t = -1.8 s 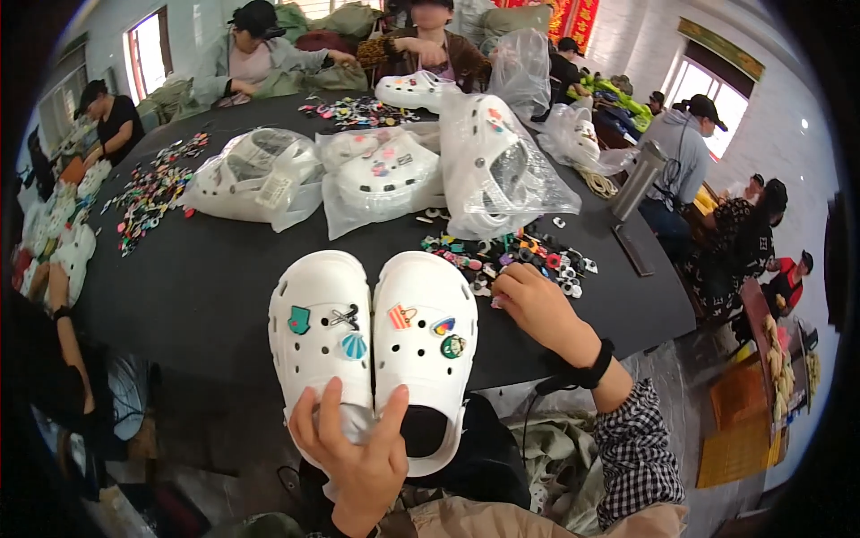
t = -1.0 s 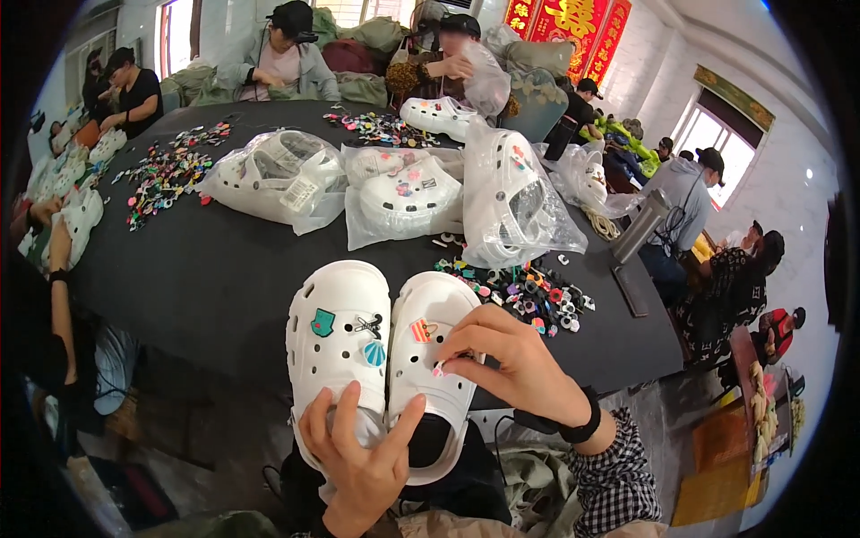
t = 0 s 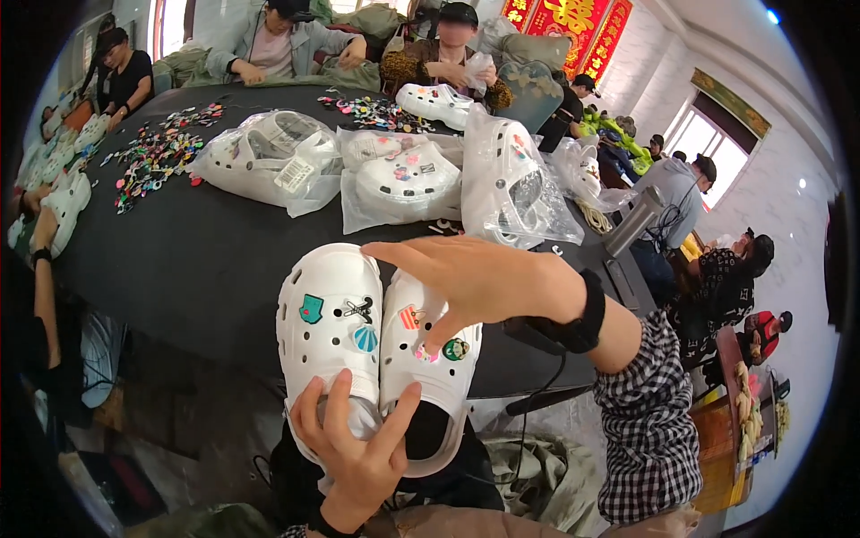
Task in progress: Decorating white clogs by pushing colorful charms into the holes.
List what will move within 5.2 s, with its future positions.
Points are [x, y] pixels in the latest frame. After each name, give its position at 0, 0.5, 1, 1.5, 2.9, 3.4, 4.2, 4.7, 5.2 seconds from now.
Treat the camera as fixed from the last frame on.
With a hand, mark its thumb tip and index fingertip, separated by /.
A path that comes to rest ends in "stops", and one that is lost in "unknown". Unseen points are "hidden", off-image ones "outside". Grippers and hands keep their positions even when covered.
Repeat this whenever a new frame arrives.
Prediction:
white clog with teal and scissors charms: [331, 342] [332, 339] [341, 344] [339, 343] [340, 340] [341, 310] [340, 318] stops
pink and white charm: [426, 354] [418, 357] [432, 377] [421, 381] [408, 367] [384, 325] [434, 317] stops
pink pineapple charm: hidden hidden hidden hidden hidden hidden [485, 251] [344, 260] [341, 282]
left hand: [390, 419]/[411, 398] [386, 421]/[411, 398] [411, 393]/[409, 395] [407, 401]/[406, 403] [405, 392]/[409, 384] [375, 368]/[394, 331] [337, 386]/[325, 346] [334, 374]/[354, 329] [337, 341]/[327, 315]
right hand: [434, 342]/[372, 249] [431, 347]/[411, 285] [446, 373]/[421, 300] [441, 374]/[419, 302] [450, 317]/[436, 262] [504, 271]/[497, 268] [487, 259]/[487, 250] [356, 265]/[355, 252] [342, 280]/[341, 274]

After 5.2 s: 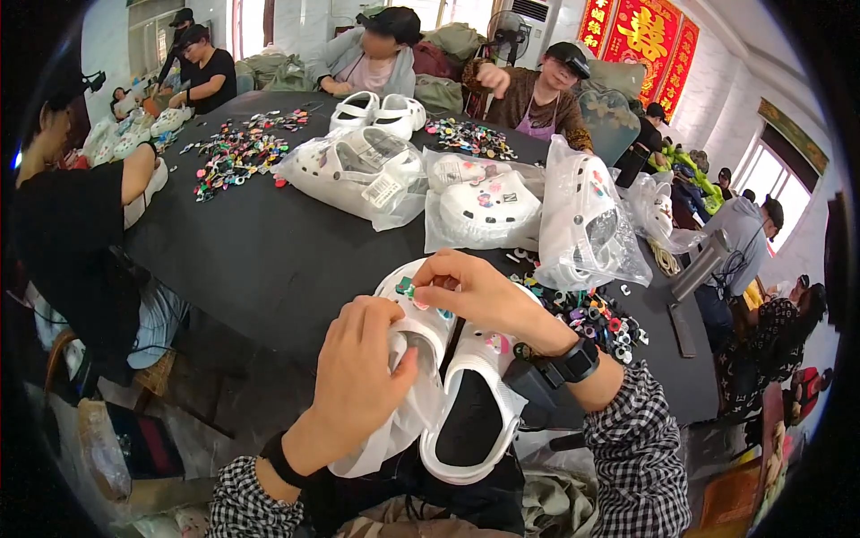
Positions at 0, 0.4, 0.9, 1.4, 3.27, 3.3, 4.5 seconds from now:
white clog with teal and scissors charms: [410, 334] [413, 335] [409, 338] [414, 336] [434, 338] [434, 339] [410, 342]
left hand: [407, 354]/[402, 329] [409, 351]/[403, 326] [406, 350]/[401, 330] [407, 350]/[407, 302] [409, 348]/[429, 322] [409, 349]/[429, 322] [477, 441]/[453, 384]
right hand: [420, 298]/[419, 292] [422, 298]/[424, 293] [419, 302]/[425, 298] [417, 298]/[426, 296] [456, 328]/[445, 319] [458, 327]/[444, 318] [455, 301]/[436, 301]

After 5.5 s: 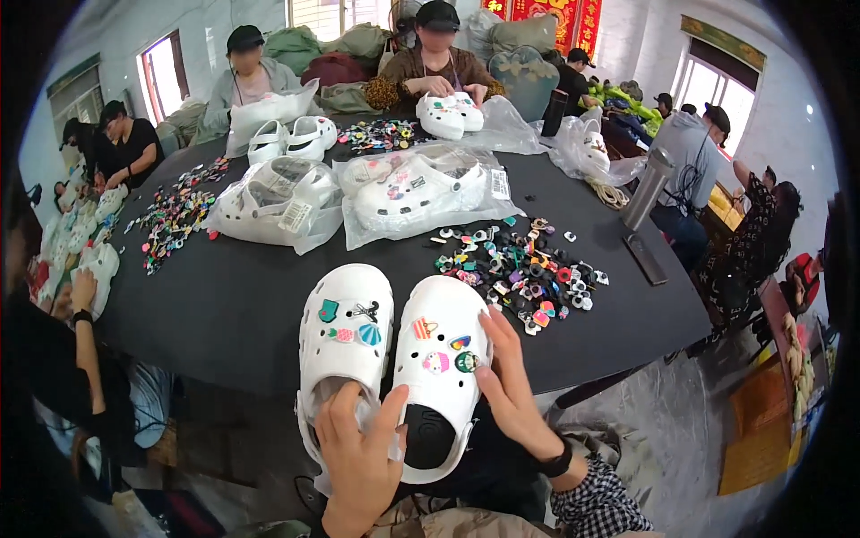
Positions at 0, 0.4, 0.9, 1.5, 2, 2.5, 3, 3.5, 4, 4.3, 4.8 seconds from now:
white clog with teal and scissors charms: [344, 358] [345, 360] [340, 364] [258, 336] [141, 277] [130, 306] stops
white clog with striped bag and green charms: [441, 374] [433, 373] [433, 374] [327, 379] [172, 307] [178, 311] stops
pink and white charm: [435, 362] [425, 356] [427, 364] [285, 351] hidden hidden hidden hidden hidden hidden hidden
pink pineapple charm: [340, 335] [344, 334] [329, 357] hidden hidden hidden hidden hidden hidden hidden hidden
white clog with bow and letter N charms: [417, 196] [417, 196] [417, 196] [417, 196] [417, 196] [417, 196] [417, 196] [434, 193] [383, 194] [344, 247] [306, 327]
white clog with pink bear charm: [390, 169] [390, 169] [390, 169] [390, 169] [390, 169] [390, 169] [390, 169] [400, 165] [391, 186] [383, 206] [359, 264]
clear plastic slipper bag: [423, 192] [423, 192] [423, 192] [423, 192] [423, 192] [423, 192] [423, 192] [434, 180] [393, 192] [365, 245] [342, 320]
left hand: [394, 433]/[403, 392] [396, 422]/[386, 377] [394, 427]/[379, 388] [251, 408]/[253, 365] [139, 317]/[131, 272] [282, 340]/[281, 299] [333, 349]/[326, 325] [348, 347]/[338, 326] [349, 343]/[338, 323] [306, 338]/[269, 303] [274, 400]/[256, 364]
right hand: [486, 365]/[487, 319] [470, 363]/[470, 316] [473, 368]/[471, 320] [460, 373]/[448, 337] [441, 385]/[433, 354] [473, 380]/[454, 356] [513, 225]/[500, 202] [502, 198]/[485, 176] [474, 182]/[458, 165] [429, 229]/[422, 200] [434, 394]/[420, 362]

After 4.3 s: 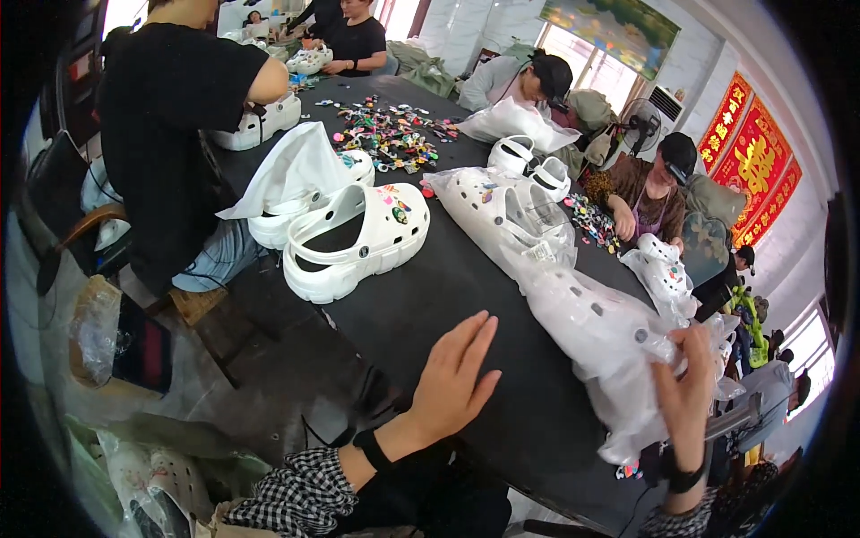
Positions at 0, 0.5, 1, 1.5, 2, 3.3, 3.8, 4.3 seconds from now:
white clog with bow and letter N charms: [605, 339] [549, 386] [523, 383] [531, 391] [513, 467] [516, 528] [568, 453] [588, 367]
white clog with pink bear charm: [615, 308] [616, 365] [595, 370] [606, 376] [582, 418] [568, 450] [623, 400] [628, 386]
clear plastic slipper bag: [618, 350] [561, 392] [543, 394] [545, 395] [533, 427] [358, 321] [280, 269] [298, 308]
gray UFO charm: hidden [619, 326] [609, 325] [613, 332] [573, 376] [521, 412] [596, 348] [617, 340]
pink sunglasses charm: hidden [578, 335] [554, 328] [562, 337] [520, 423] [474, 503] [528, 394] [565, 297]
rainbow block charm: hidden hidden [579, 334] [581, 346] [523, 387] [466, 440] [553, 365] hidden
left hand: [491, 371]/[492, 322] [432, 409]/[434, 362] [467, 505]/[487, 475] [485, 534]/[502, 508] outside/[507, 533] [299, 243]/[299, 208] [145, 189]/[157, 177] [122, 343]/[95, 280]
right hand: [655, 369]/[670, 349] [578, 489]/[602, 466] [557, 484]/[589, 452] [549, 475]/[562, 432] outside/[552, 521] [559, 534]/[565, 529] [574, 498]/[595, 489] [551, 452]/[584, 413]

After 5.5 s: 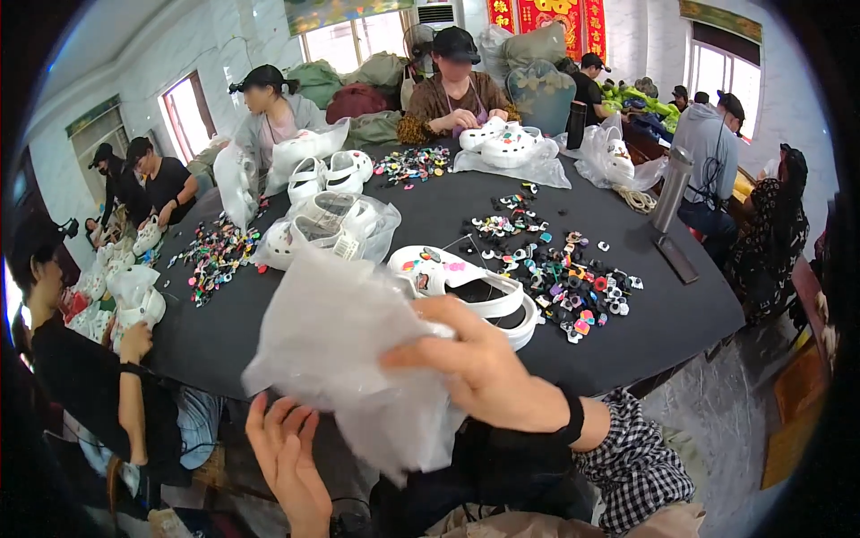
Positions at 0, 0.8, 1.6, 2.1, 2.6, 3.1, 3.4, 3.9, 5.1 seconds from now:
white clog with bow and letter N charms: [380, 313] [380, 313] [375, 323] [372, 318] [372, 319] [378, 317] [384, 314] [392, 376] [431, 380]
white clog with pink bear charm: [460, 291] [460, 291] [460, 291] [460, 291] [460, 291] [460, 291] [460, 291] [461, 355] [520, 376]
clear plastic slipper bag: [356, 356] [402, 381] [408, 320] [409, 311] [422, 304] [408, 312] [419, 306] [414, 388] [432, 430]
gray UFO charm: hidden hidden hidden hidden hidden hidden hidden [462, 297] [540, 337]
pink sunglasses charm: hidden hidden hidden hidden hidden hidden hidden [396, 320] [452, 341]
rainbow block charm: hidden hidden hidden hidden hidden hidden hidden [430, 305] [502, 337]
left hand: [288, 438]/[258, 398] [407, 400]/[400, 370] [467, 374]/[456, 344] [462, 372]/[460, 343] [464, 369]/[457, 340] [479, 364]/[459, 338] [482, 356]/[464, 335] [451, 478]/[443, 469] [498, 447]/[497, 417]
right hand: [438, 370]/[395, 359] [431, 461]/[379, 420] [426, 316]/[395, 305] [429, 313]/[398, 290] [450, 325]/[410, 318] [464, 327]/[427, 301] [549, 339]/[526, 292] [517, 450]/[527, 423] [546, 479]/[539, 465]

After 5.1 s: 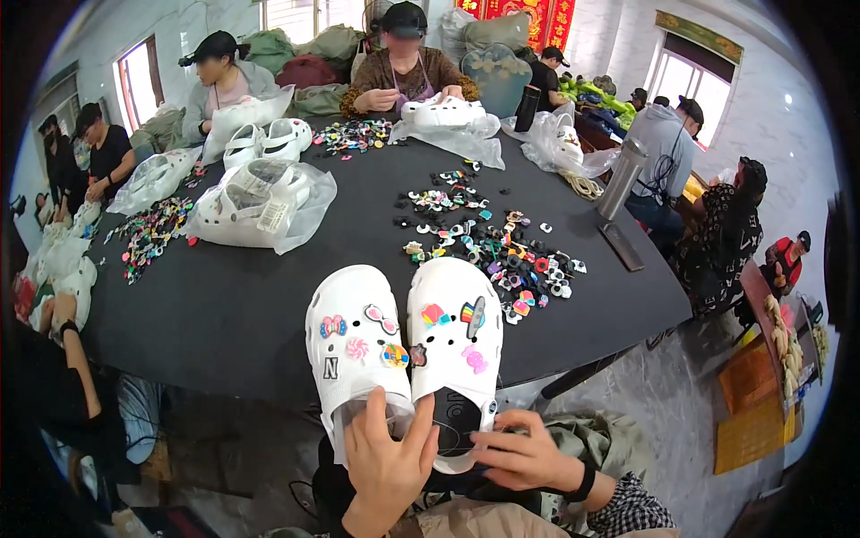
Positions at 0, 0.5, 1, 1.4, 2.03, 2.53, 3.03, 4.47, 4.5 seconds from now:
white clog with pink bear charm: [453, 356] [443, 360] [446, 361] [445, 360] [449, 360] [451, 362] [437, 380] [428, 363] [429, 364]
gray UFO charm: [474, 316] [470, 314] [477, 311] [477, 322] [475, 340] hidden hidden hidden hidden
left hand: [434, 432]/[431, 401] [444, 432]/[429, 407] [438, 424]/[430, 399] [438, 426]/[429, 402] [440, 421]/[429, 402] [451, 426]/[434, 404] [442, 423]/[436, 409] stops
right hand: [489, 465]/[480, 450] [487, 338]/[466, 302] [470, 341]/[469, 320] [468, 344]/[467, 325] [478, 345]/[488, 342] [511, 233]/[506, 199] [404, 339]/[383, 318] [445, 341]/[442, 328] [447, 339]/[449, 329]

